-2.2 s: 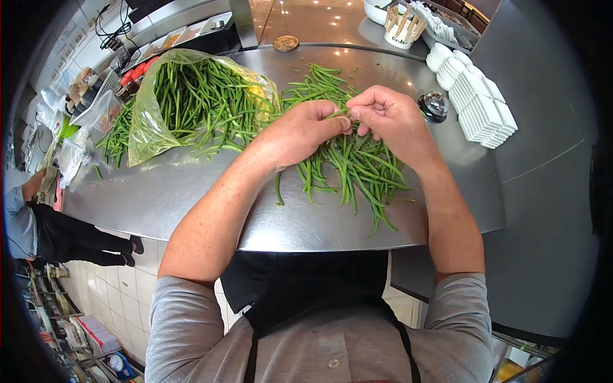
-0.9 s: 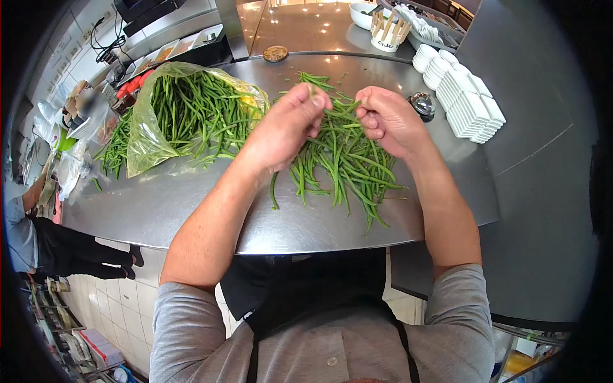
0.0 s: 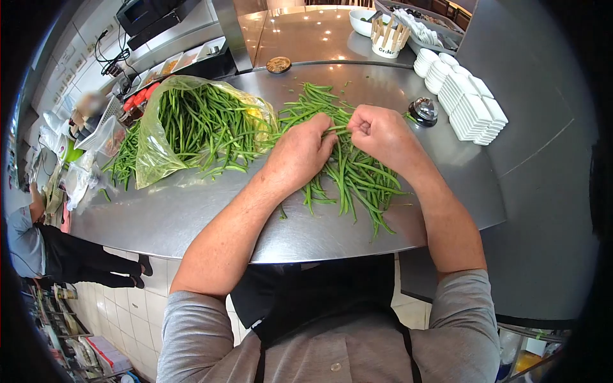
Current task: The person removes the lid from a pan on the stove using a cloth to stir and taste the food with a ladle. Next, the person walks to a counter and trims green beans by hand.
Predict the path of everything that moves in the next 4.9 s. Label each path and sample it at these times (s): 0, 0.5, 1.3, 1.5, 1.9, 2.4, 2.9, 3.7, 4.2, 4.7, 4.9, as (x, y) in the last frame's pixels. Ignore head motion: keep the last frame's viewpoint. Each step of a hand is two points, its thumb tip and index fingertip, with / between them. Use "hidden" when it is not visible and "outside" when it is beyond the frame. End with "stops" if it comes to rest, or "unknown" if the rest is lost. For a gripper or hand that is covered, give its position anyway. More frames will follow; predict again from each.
handful of green beans: (333, 129) (287, 93) (288, 96) (288, 115) (331, 131) (316, 110) (309, 102) (330, 121) (321, 112) (285, 99) (296, 104)
left hand: (332, 137)/(325, 130) (301, 93)/(302, 97) (296, 91)/(302, 95) (293, 103)/(299, 106) (329, 140)/(324, 132) (330, 114)/(326, 114) (327, 107)/(325, 109) (336, 128)/(333, 121) (321, 115)/(318, 110) (297, 94)/(306, 99) (308, 101)/(318, 109)
right hand: (356, 130)/(358, 129) (341, 125)/(333, 120) (346, 135)/(348, 127) (346, 148)/(346, 143) (355, 129)/(357, 127) (359, 103)/(356, 110) (357, 110)/(352, 117) (339, 106)/(338, 102) (339, 105)/(342, 112) (332, 123)/(334, 121) (340, 109)/(349, 111)

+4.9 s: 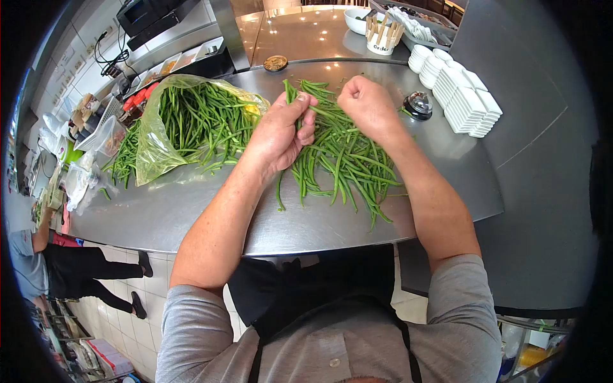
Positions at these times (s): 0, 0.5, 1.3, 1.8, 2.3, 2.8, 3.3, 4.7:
handful of green beans: (292, 98) (318, 104) (320, 108) (274, 88) (273, 99) (317, 110) (314, 101) (314, 110)
left hand: (304, 95)/(313, 102) (323, 113)/(321, 108) (327, 112)/(328, 110) (285, 83)/(296, 87) (275, 78)/(286, 85) (309, 120)/(307, 113) (318, 109)/(312, 104) (317, 114)/(317, 103)
right hand: (336, 103)/(345, 105) (351, 117)/(354, 115) (335, 105)/(338, 98) (327, 111)/(321, 110) (342, 120)/(346, 117) (330, 110)/(330, 105) (330, 101)/(331, 103) (339, 110)/(342, 108)

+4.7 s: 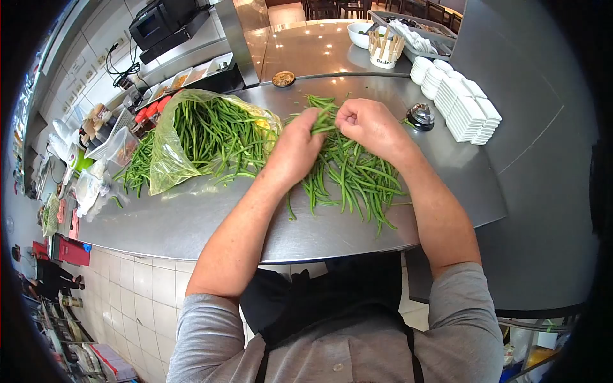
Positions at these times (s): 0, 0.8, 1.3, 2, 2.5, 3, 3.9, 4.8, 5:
handful of green beans: (322, 124) (294, 106) (299, 109) (320, 125) (311, 112) (292, 122) (299, 113) (322, 119) (291, 108)
left hand: (325, 129)/(324, 118) (309, 108)/(314, 108) (309, 117)/(310, 119) (318, 138)/(317, 129) (319, 117)/(324, 113) (296, 103)/(307, 102) (310, 111)/(316, 117) (333, 126)/(333, 122) (306, 105)/(313, 107)
right hand: (345, 124)/(348, 122) (332, 124)/(335, 127) (336, 134)/(337, 130) (336, 125)/(338, 124) (331, 118)/(334, 121) (337, 131)/(336, 128) (367, 129)/(367, 126) (345, 114)/(339, 119) (345, 111)/(344, 112)

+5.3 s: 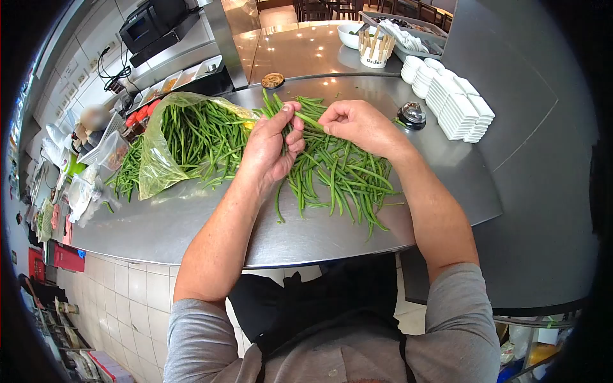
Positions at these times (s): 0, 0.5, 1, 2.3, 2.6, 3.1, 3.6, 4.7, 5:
handful of green beans: (277, 113) (295, 109) (275, 126) (306, 118) (276, 115) (273, 127) (297, 119) (270, 105) (220, 127)
left hand: (287, 105)/(297, 106) (313, 111)/(318, 115) (279, 108)/(287, 112) (315, 125)/(316, 122) (290, 109)/(297, 109) (273, 106)/(280, 103) (307, 123)/(304, 124) (289, 104)/(297, 108) (242, 119)/(244, 115)
right hand: (325, 127)/(323, 125) (342, 114)/(343, 113) (336, 128)/(329, 120) (327, 116)/(327, 125) (317, 128)/(315, 130) (326, 128)/(329, 129) (328, 140)/(328, 138) (326, 130)/(326, 128) (352, 95)/(352, 93)

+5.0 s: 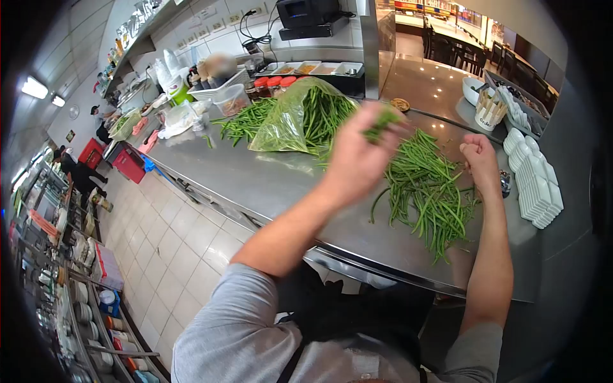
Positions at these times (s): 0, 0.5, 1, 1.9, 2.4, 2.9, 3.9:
loose pile of green beans: (424, 184) (424, 184) (424, 184) (441, 187) (435, 186) stops
left hand: (401, 125)/(400, 123) (270, 90)/(257, 81) (425, 154)/(425, 134) (441, 244)/(460, 232) (468, 287)/(485, 280) (458, 193)/(472, 177) (424, 162)/(426, 155)
right hand: (463, 145)/(463, 143) (457, 175)/(458, 173) (461, 165)/(465, 161) (472, 192)/(472, 180) (469, 181)/(468, 172) (443, 183)/(444, 171) (448, 161)/(447, 157)

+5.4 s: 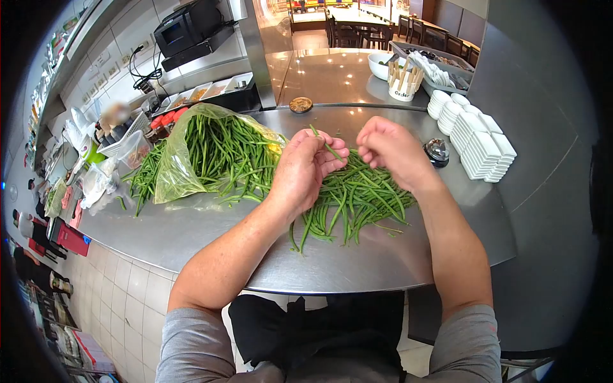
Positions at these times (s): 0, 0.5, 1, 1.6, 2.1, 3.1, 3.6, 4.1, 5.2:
small bunch of green beans: (326, 143) (345, 161) (341, 153) (320, 131) (336, 135) (353, 158) (342, 145) (320, 132) (323, 161)
left hand: (320, 136)/(328, 139) (343, 168)/(339, 162) (339, 162)/(333, 159) (329, 136)/(337, 136) (333, 135)/(346, 134) (351, 168)/(352, 156) (347, 153)/(351, 151) (326, 133)/(333, 133) (324, 144)/(332, 148)
right hand: (362, 140)/(357, 142) (356, 160)/(358, 156) (363, 151)/(357, 148) (358, 153)/(352, 148) (363, 139)/(359, 140) (378, 161)/(381, 159) (364, 144)/(361, 147) (358, 153)/(355, 155) (341, 175)/(354, 177)

